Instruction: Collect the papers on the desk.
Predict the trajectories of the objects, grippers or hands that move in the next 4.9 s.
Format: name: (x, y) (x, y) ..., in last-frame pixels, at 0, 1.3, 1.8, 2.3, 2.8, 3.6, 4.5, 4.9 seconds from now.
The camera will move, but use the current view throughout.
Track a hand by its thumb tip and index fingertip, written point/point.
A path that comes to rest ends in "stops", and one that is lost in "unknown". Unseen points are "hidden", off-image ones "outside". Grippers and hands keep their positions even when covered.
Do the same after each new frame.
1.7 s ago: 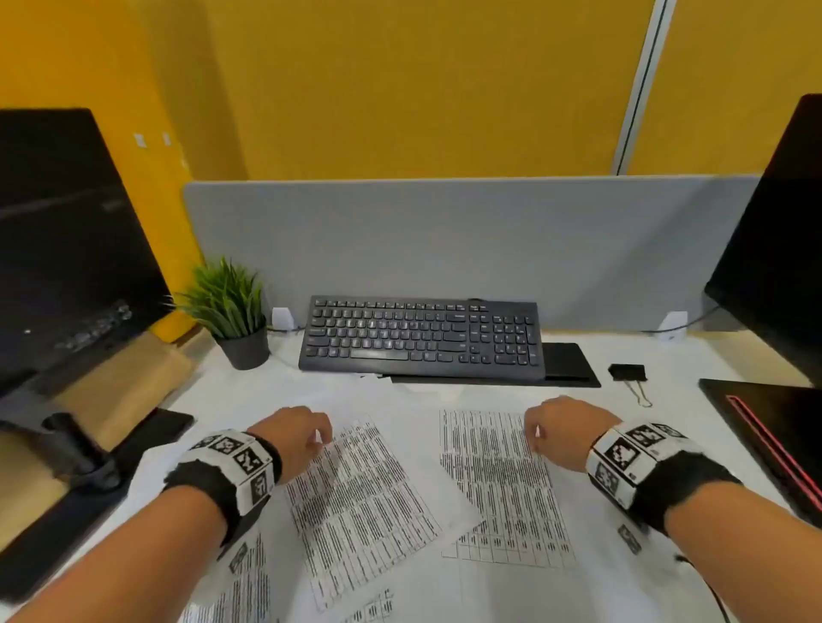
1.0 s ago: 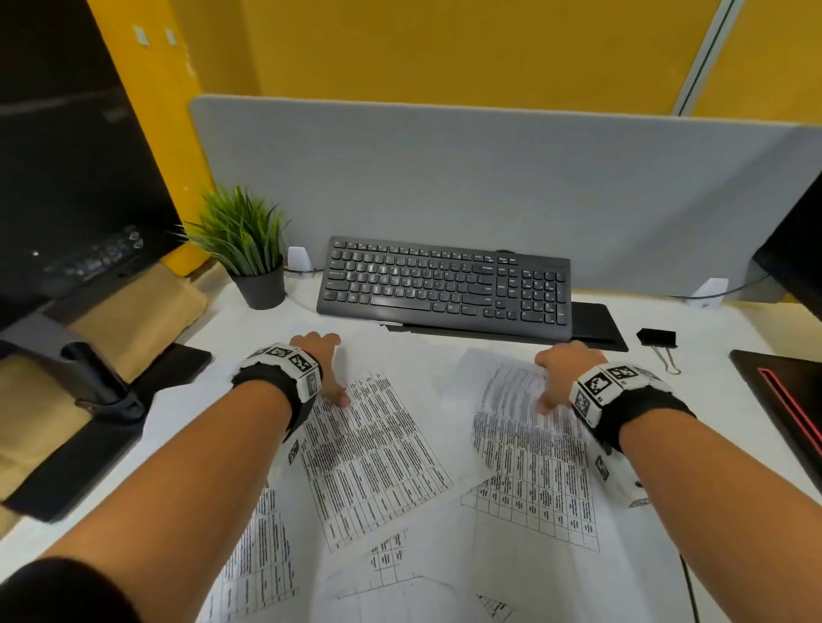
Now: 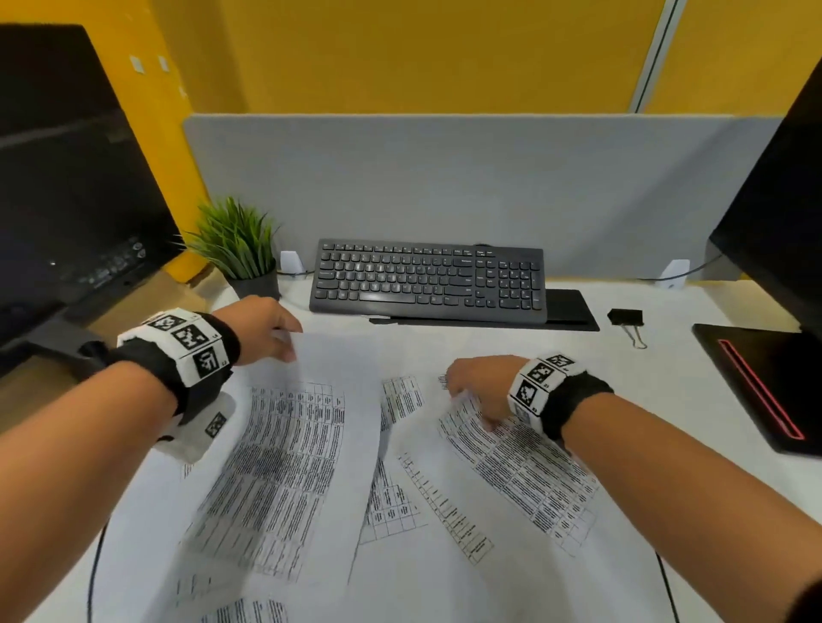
stack of printed papers: (280, 469) (405, 347) (407, 294) (421, 362) (417, 305) (426, 348) (294, 297) (78, 310)
printed paper sheet: (514, 469) (525, 338) hidden hidden hidden hidden hidden hidden
left hand: (295, 352)/(300, 340) (429, 247)/(423, 229) (381, 214)/(366, 140) (358, 301)/(334, 264) (386, 256)/(371, 203) (363, 306)/(359, 280) (245, 299)/(232, 287) (42, 326)/(24, 321)
right hand: (489, 422)/(456, 398) (433, 217)/(429, 215) (459, 281)/(467, 248) (464, 318)/(488, 277) (433, 237)/(425, 202) (477, 317)/(491, 223) (449, 327)/(462, 295) (299, 430)/(325, 403)

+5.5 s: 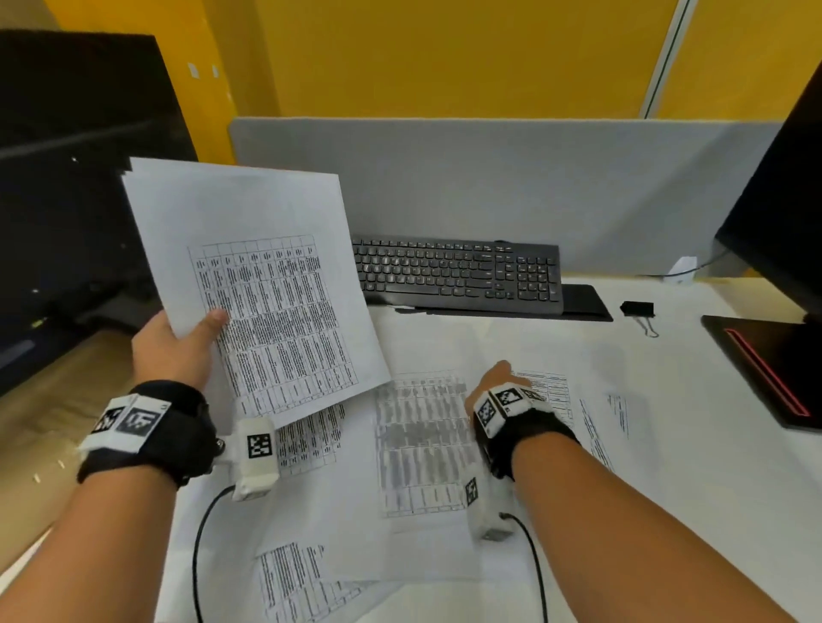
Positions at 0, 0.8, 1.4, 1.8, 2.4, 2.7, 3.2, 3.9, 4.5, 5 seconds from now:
stack of printed papers: (257, 293) (377, 319) (263, 331) (306, 326) (330, 330) (334, 313) (430, 345) (404, 189) (424, 280) (450, 332)
printed paper sheet: (421, 450) (429, 290) hidden hidden hidden hidden hidden hidden hidden hidden
printed paper sheet: (552, 398) (552, 398) (490, 397) (511, 299) (527, 440) (586, 262) (454, 299) hidden hidden hidden
left hand: (220, 306)/(203, 298) (330, 301)/(342, 304) (228, 352)/(211, 343) (273, 341)/(254, 329) (291, 344)/(275, 331) (297, 330)/(283, 319) (369, 352)/(368, 340) (328, 257)/(318, 226) (373, 243)/(308, 158) (374, 329)/(356, 306)
right hand: (480, 387)/(494, 374) (458, 312)/(460, 299) (487, 388)/(489, 330) (556, 288)/(570, 278) (590, 413)/(614, 388) (578, 270)/(578, 248) (490, 309)/(493, 304) (484, 233)/(497, 204) (501, 256)/(497, 260) (550, 332)/(546, 303)

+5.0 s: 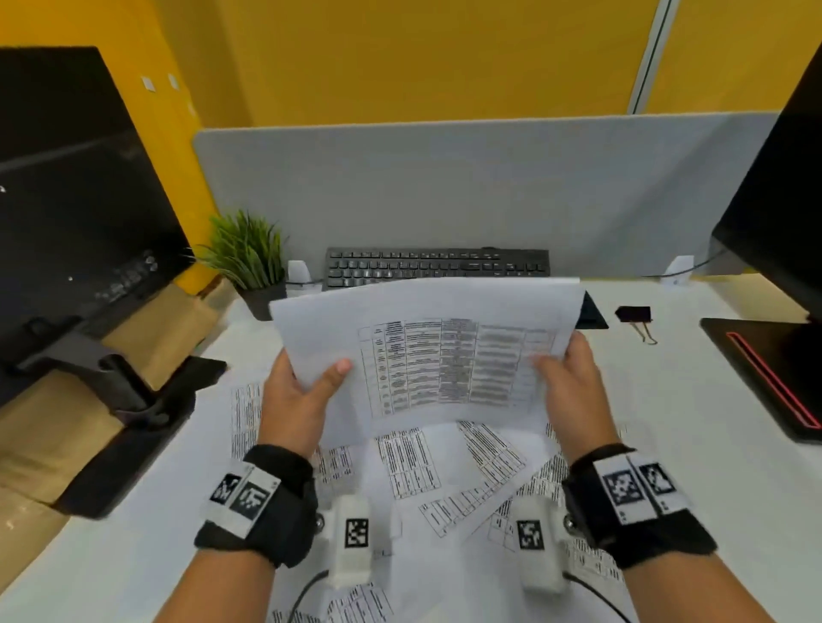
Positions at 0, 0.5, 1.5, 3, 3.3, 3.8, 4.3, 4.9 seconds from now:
stack of printed papers: (430, 360) (442, 297) (211, 280) (287, 363) (293, 387) (185, 391) (153, 381) (206, 371)
printed paper sheet: hidden hidden hidden hidden hidden (444, 426) (444, 426) (395, 439)
left hand: (346, 360)/(327, 333) (368, 272)/(353, 250) (167, 289)/(143, 273) (207, 367)/(220, 349) (218, 341)/(245, 345) (114, 401)/(106, 379) (86, 402)/(66, 380) (142, 383)/(126, 366)
right hand: (538, 355)/(533, 323) (493, 260)/(490, 236) (350, 394)/(373, 378) (372, 323)/(379, 311) (364, 336)/(382, 314) (326, 392)/(360, 390) (337, 411)/(365, 388) (433, 419)/(446, 379)

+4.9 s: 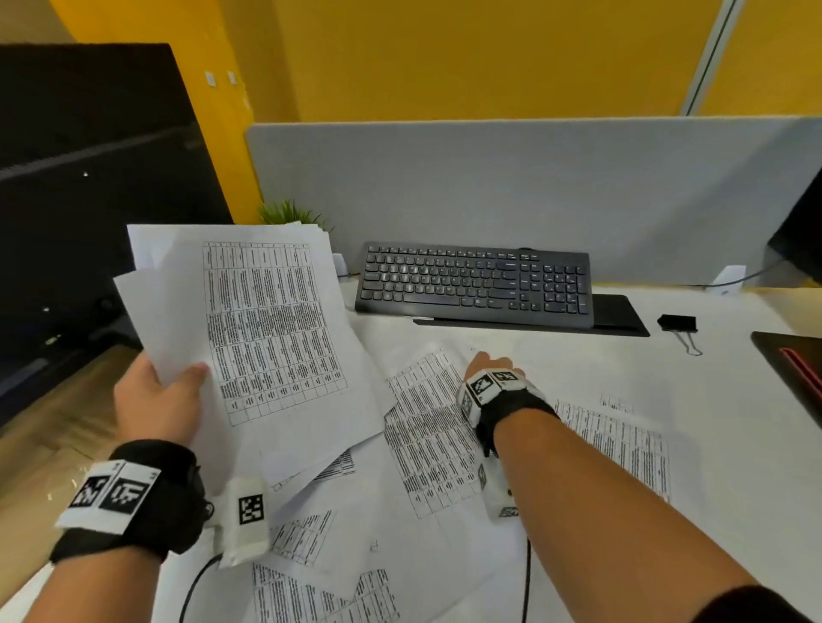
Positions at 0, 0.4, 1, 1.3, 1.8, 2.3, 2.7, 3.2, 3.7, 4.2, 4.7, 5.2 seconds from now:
stack of printed papers: (254, 353) (266, 347) (268, 351) (264, 353) (288, 338) (371, 354) (342, 360) (279, 341) (297, 344) (336, 305) (461, 296) (462, 280)
printed paper sheet: (434, 430) (440, 434) (442, 436) (441, 433) (365, 206) (391, 347) hidden hidden hidden hidden hidden hidden
printed paper sheet: (623, 456) (623, 456) (623, 456) (623, 456) (623, 456) (623, 456) (623, 456) (588, 493) (568, 467) (542, 289) (510, 280) (508, 260)
left hand: (198, 360)/(184, 344) (210, 356)/(194, 336) (212, 363)/(199, 340) (208, 366)/(194, 341) (237, 348)/(222, 329) (299, 327)/(308, 315) (282, 370)/(266, 353) (238, 351)/(215, 341) (252, 357)/(231, 340) (299, 307)/(285, 286) (366, 285)/(416, 308) (409, 292)/(380, 252)
right hand: (467, 415)/(481, 376) (467, 407)/(484, 365) (461, 406)/(492, 342) (473, 374)/(487, 361) (409, 275)/(397, 242) (419, 340)/(441, 315) (417, 333)/(438, 302) (570, 449)/(570, 380) (544, 417)/(560, 376) (519, 223)/(501, 208) (493, 176)/(496, 166) (554, 143)/(621, 39)

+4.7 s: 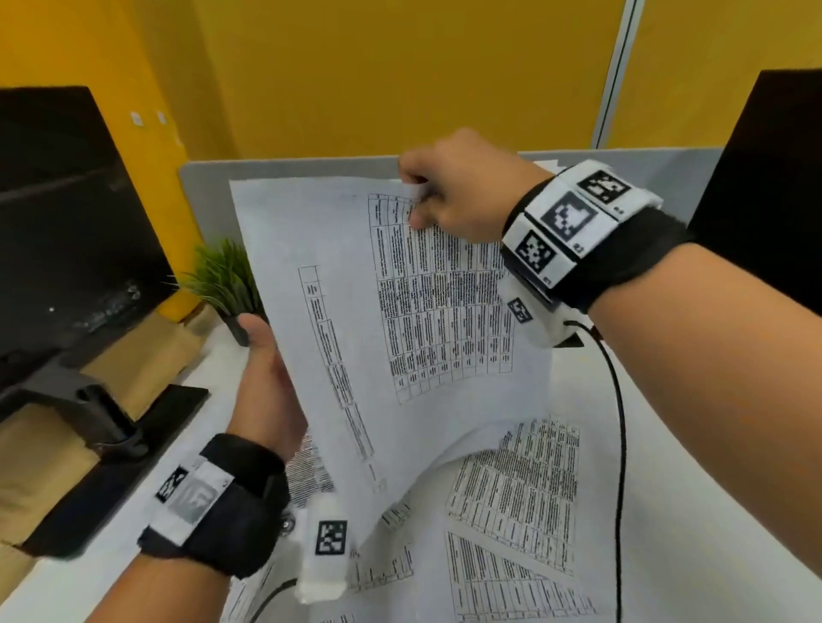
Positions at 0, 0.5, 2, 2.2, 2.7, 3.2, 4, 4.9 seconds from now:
stack of printed papers: (392, 328) (405, 306) (452, 290) (455, 318) (437, 295) (439, 373) (422, 374) (430, 285)
printed paper sheet: (405, 321) (420, 295) hidden hidden hidden hidden hidden hidden
left hand: (295, 324)/(351, 341) (346, 325)/(315, 287) (381, 306)/(350, 288) (381, 323)/(372, 304) (373, 271)/(367, 252) (358, 369)/(322, 341) (330, 368)/(312, 348) (377, 303)/(360, 282)
right hand: (414, 213)/(415, 204) (459, 186)/(506, 97) (518, 318)/(540, 294) (511, 335)/(530, 304) (492, 292)/(519, 241) (532, 369)/(543, 337) (522, 381)/(518, 351) (506, 287)/(501, 271)

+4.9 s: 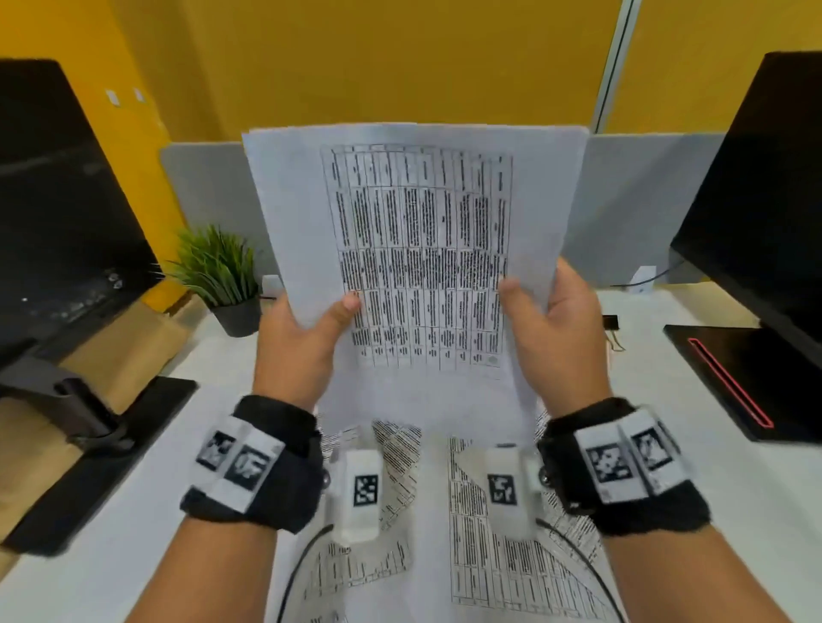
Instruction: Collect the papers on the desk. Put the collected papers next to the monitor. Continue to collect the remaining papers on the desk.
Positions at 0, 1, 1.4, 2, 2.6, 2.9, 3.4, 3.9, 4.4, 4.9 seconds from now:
stack of printed papers: (421, 276) (454, 306) (685, 404) (758, 463) (744, 442) stops
printed paper sheet: (489, 438) (489, 438) (489, 438) (489, 438) (584, 495) (560, 535) (532, 530) (479, 514) (422, 473) (363, 414)
printed paper sheet: (250, 457) (250, 457) (250, 457) (250, 457) (250, 457) (250, 457) (307, 459) (297, 475) (279, 454) (313, 331)
left hand: (367, 293)/(349, 271) (389, 347)/(379, 323) (433, 377)/(431, 368) (322, 428)/(317, 426) (419, 435)/(410, 422) (431, 464)/(414, 410) (313, 464)/(296, 388) (308, 458)/(283, 389) (274, 379)/(257, 383) (315, 328)/(296, 337)
right hand: (503, 277)/(498, 260) (524, 349)/(524, 317) (765, 400)/(756, 403) outside (502, 499)/(507, 403) (481, 489)/(467, 415) (538, 435)/(538, 393) (465, 422)/(450, 395) (436, 366)/(427, 352) (385, 304)/(384, 293)

